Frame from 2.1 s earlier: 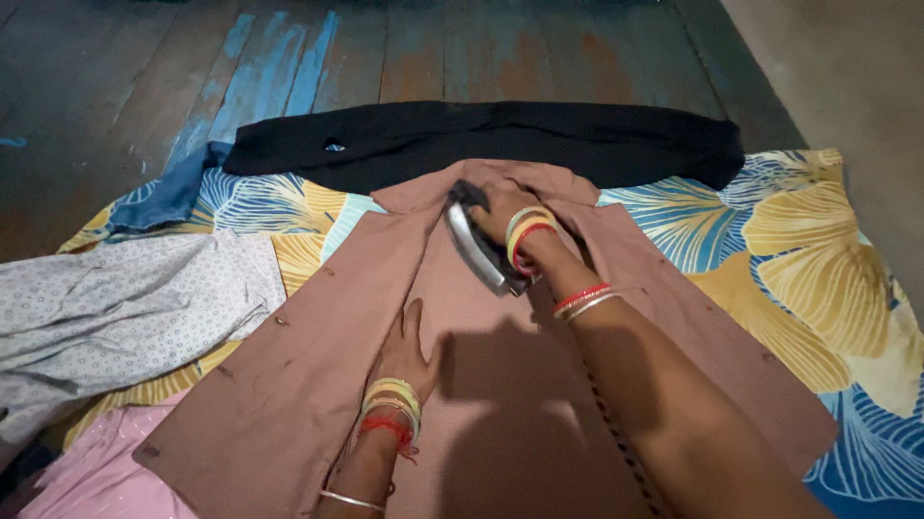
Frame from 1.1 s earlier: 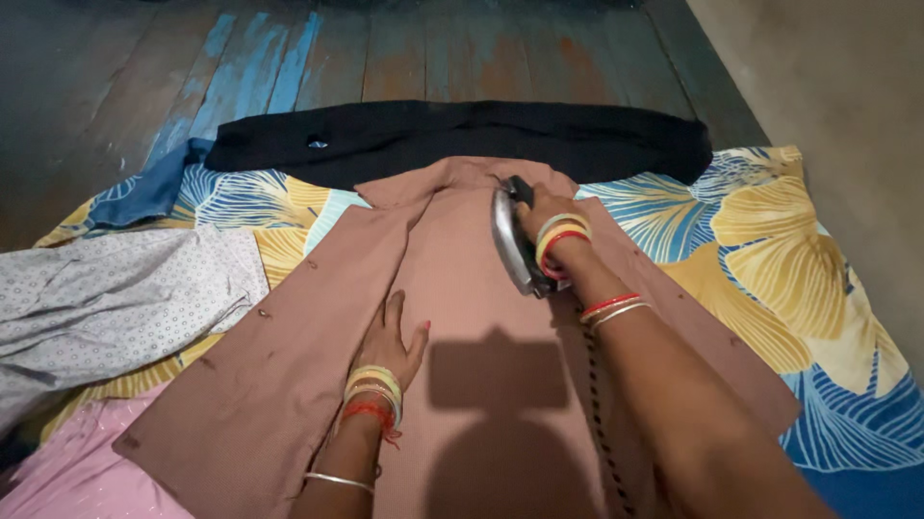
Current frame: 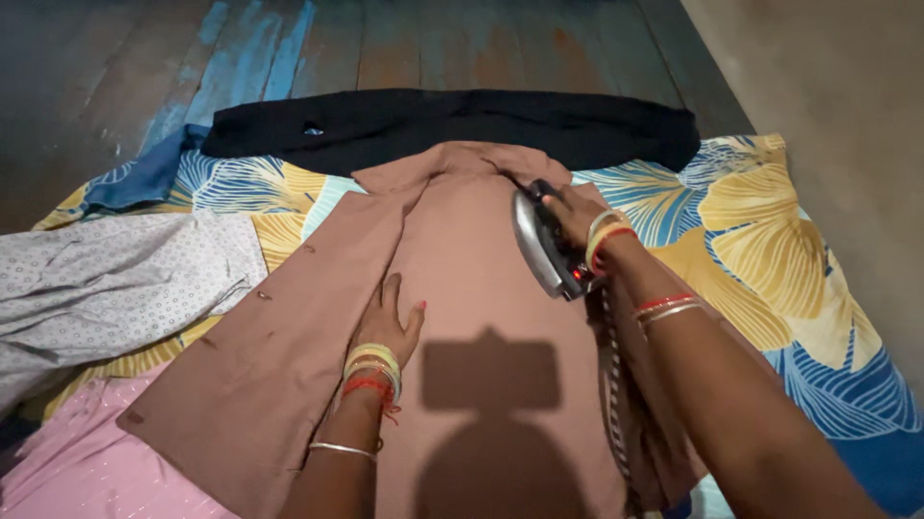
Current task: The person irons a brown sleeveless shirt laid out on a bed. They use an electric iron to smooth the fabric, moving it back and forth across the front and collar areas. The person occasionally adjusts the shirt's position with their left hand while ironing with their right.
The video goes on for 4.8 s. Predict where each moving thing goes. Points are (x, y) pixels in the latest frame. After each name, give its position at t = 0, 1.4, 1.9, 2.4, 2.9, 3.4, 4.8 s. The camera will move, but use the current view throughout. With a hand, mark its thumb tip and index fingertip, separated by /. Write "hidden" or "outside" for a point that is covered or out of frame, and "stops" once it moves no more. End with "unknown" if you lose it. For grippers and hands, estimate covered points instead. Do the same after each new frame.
black and silver electric iron: (549, 242) (495, 259) (462, 235) (472, 254) (465, 242) (479, 266) (474, 243)
right hand: (546, 199)/(558, 202) (498, 234)/(494, 219) (464, 207)/(470, 196) (475, 222)/(477, 218) (466, 211)/(476, 208) (487, 241)/(468, 217) (481, 217)/(476, 197)

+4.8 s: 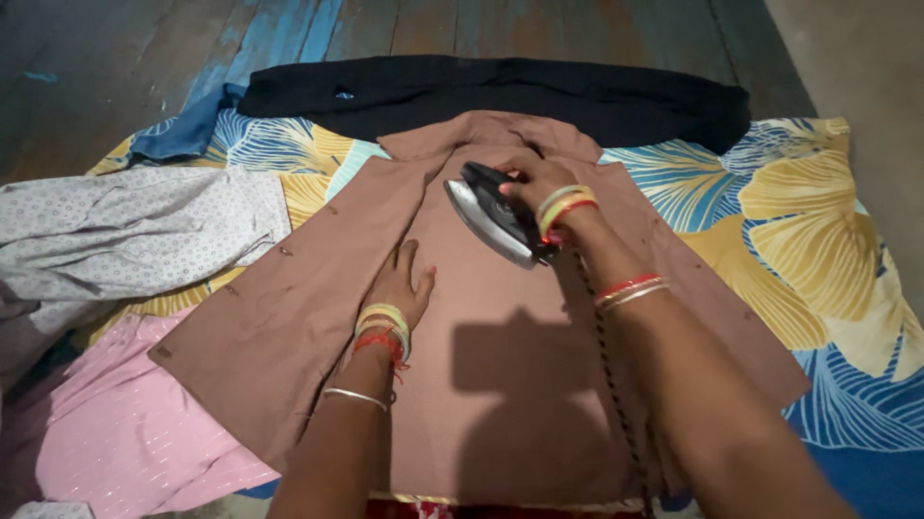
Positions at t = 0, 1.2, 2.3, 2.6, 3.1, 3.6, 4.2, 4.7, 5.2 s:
black and silver electric iron: (495, 215) (478, 196) (549, 225) (550, 227) (543, 217) (538, 240) (476, 212) (472, 237) (560, 238)
left hand: (432, 271)/(413, 239) (408, 266)/(404, 242) (418, 277)/(398, 242) (419, 277)/(399, 240) (418, 274)/(400, 241) (420, 276)/(402, 243) (412, 271)/(395, 242) (436, 291)/(420, 258) (512, 318)/(504, 273)
right hand: (505, 188)/(501, 167) (485, 167)/(481, 147) (561, 193)/(567, 176) (559, 195)/(570, 180) (548, 186)/(559, 176) (548, 211)/(557, 203) (477, 180)/(489, 169) (478, 208)/(489, 198) (573, 203)/(588, 194)

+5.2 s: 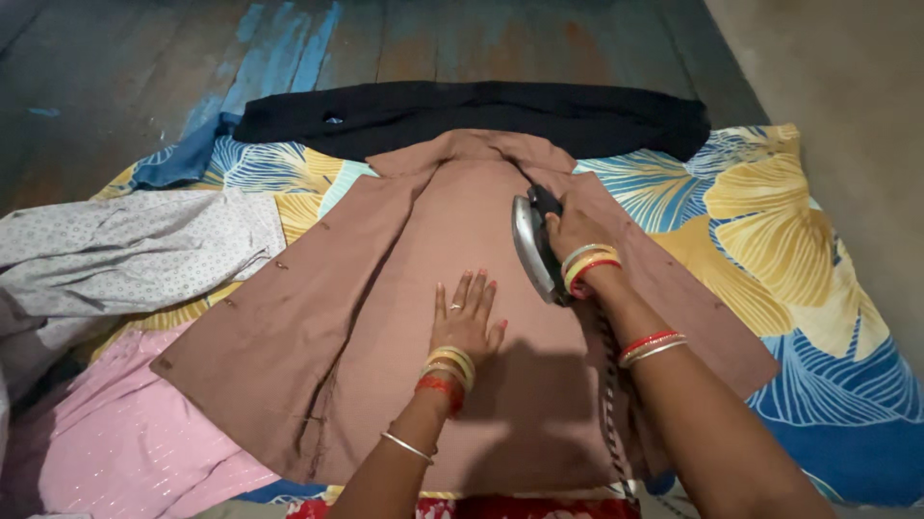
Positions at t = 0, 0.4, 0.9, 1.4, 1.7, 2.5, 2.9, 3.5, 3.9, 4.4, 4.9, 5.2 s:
black and silver electric iron: (540, 245) (541, 231) (552, 264) (536, 214) (510, 223) (461, 198) (486, 200) (555, 233) (533, 263) (496, 226) (483, 223) (501, 234)
left hand: (499, 323)/(490, 281) (499, 318)/(483, 279) (497, 296)/(482, 253) (499, 286)/(479, 246) (485, 275)/(463, 241) (478, 277)/(456, 256) (471, 276)/(453, 254) (480, 277)/(458, 242) (463, 287)/(453, 253) (443, 290)/(427, 261) (442, 290)/(441, 273) (446, 287)/(442, 271)
right hand: (549, 212)/(563, 204) (549, 197)/(563, 190) (564, 232)/(578, 224) (546, 180)/(563, 173) (517, 192)/(529, 178) (464, 169)/(477, 158) (494, 170)/(508, 155) (566, 196)/(589, 189) (533, 234)/(541, 226) (498, 209)/(493, 189) (493, 209)/(484, 185) (521, 219)/(506, 191)

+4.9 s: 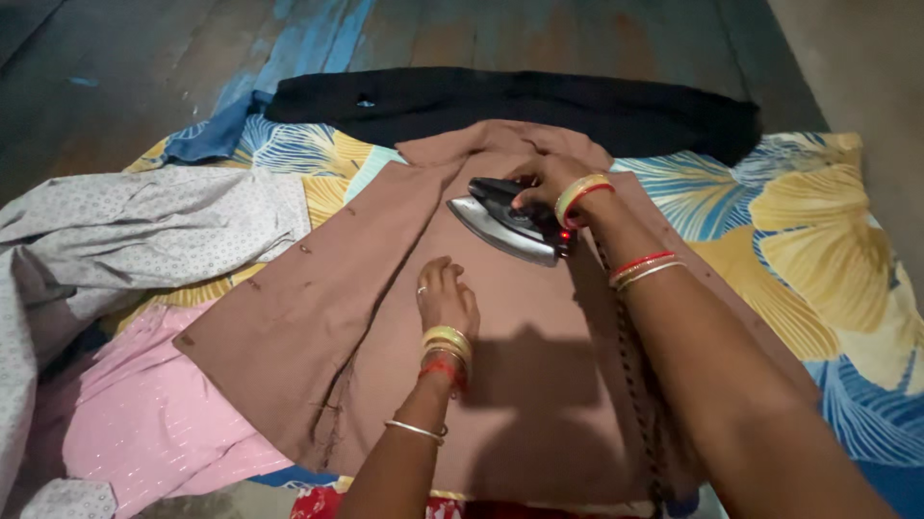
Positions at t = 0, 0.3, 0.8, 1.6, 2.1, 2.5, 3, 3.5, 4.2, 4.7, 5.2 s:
black and silver electric iron: (510, 221) (528, 234) (545, 240) (511, 225) (531, 234) (519, 255) (549, 236) (538, 268) (550, 267) (548, 254) (534, 242)
striped braided iron cord: (630, 375) (630, 375) (642, 359) (621, 331) (660, 342) (683, 332) (684, 324) (681, 331) (794, 347) (822, 268) (791, 249)
left hand: (461, 288)/(461, 270) (466, 286)/(463, 268) (562, 225)/(567, 203) (515, 211)/(511, 199) (526, 254)/(536, 215) (532, 242)/(529, 230) (559, 220)/(570, 204) (569, 240)/(560, 229) (597, 268)/(570, 247) (595, 256)/(570, 235) (518, 225)/(502, 191)
right hand: (521, 206)/(514, 180) (551, 220)/(536, 189) (647, 333)/(632, 338) (620, 359)/(628, 339) (660, 357)/(673, 338) (694, 346)/(702, 342) (684, 332)/(683, 330) (686, 338)/(686, 327) outside (857, 162)/(859, 155) (536, 209)/(544, 197)

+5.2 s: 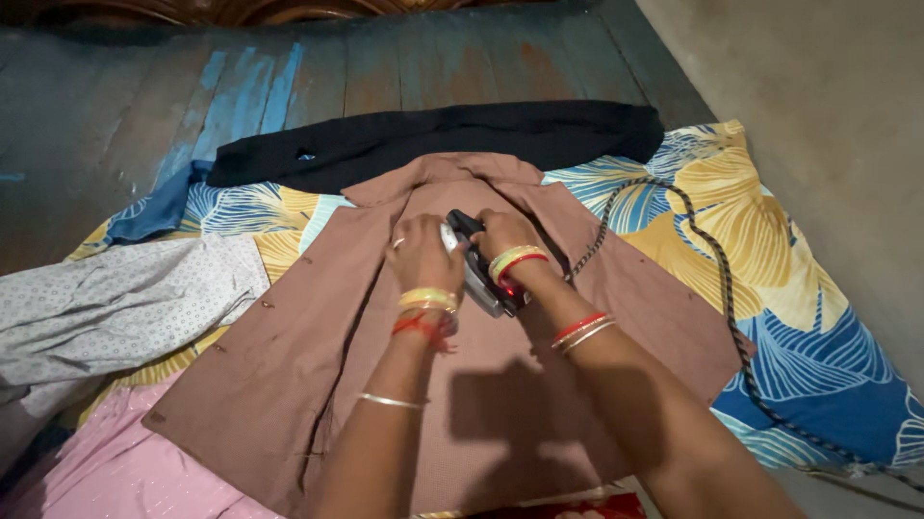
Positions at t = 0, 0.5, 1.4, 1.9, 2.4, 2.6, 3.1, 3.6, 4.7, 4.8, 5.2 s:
black and silver electric iron: (478, 264) (479, 279) (486, 266) (484, 271) (452, 264) (445, 285) (514, 317) (555, 369) (456, 233) (447, 233) (468, 228)
left hand: (460, 250)/(441, 223) (427, 302)/(413, 269) (429, 301)/(414, 267) (431, 302)/(413, 269) (417, 290)/(401, 266) (401, 287)/(386, 266) (428, 321)/(405, 288) (432, 323)/(404, 288) (409, 305)/(373, 276) stops
right hand: (474, 234)/(480, 223) (487, 251)/(495, 248) (479, 235)/(496, 235) (482, 236)/(499, 231) (450, 235)/(466, 226) (444, 258)/(460, 248) (517, 288)/(537, 283) (563, 339)/(578, 328) (452, 201)/(469, 197) (443, 200)/(459, 197) (466, 196)/(483, 192)

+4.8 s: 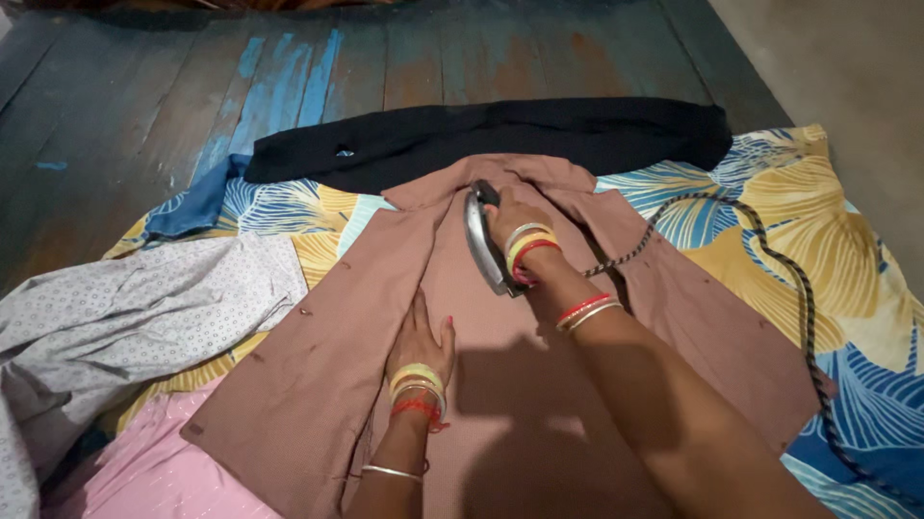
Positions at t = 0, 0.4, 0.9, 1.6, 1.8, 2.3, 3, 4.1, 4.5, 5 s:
black and silver electric iron: (491, 239) (514, 235) (563, 242) (594, 295) (603, 311) (605, 305) (609, 353) (600, 424) (539, 328) (505, 270)
left hand: (448, 321)/(412, 289) (453, 324)/(412, 289) (453, 324)/(412, 288) (509, 319)/(488, 283) (519, 322)/(496, 284) (531, 323)/(502, 283) (546, 341)/(535, 297) (434, 333)/(409, 305) (433, 336)/(407, 309) (438, 325)/(411, 292)
right hand: (488, 205)/(505, 201) (514, 201)/(532, 195) (571, 203)/(587, 201) (605, 260)/(623, 259) (616, 278)/(634, 279) (617, 270)/(634, 270) (622, 320)/(641, 320) (609, 394)/(625, 385) (541, 297)/(561, 293) (505, 237)/(521, 235)

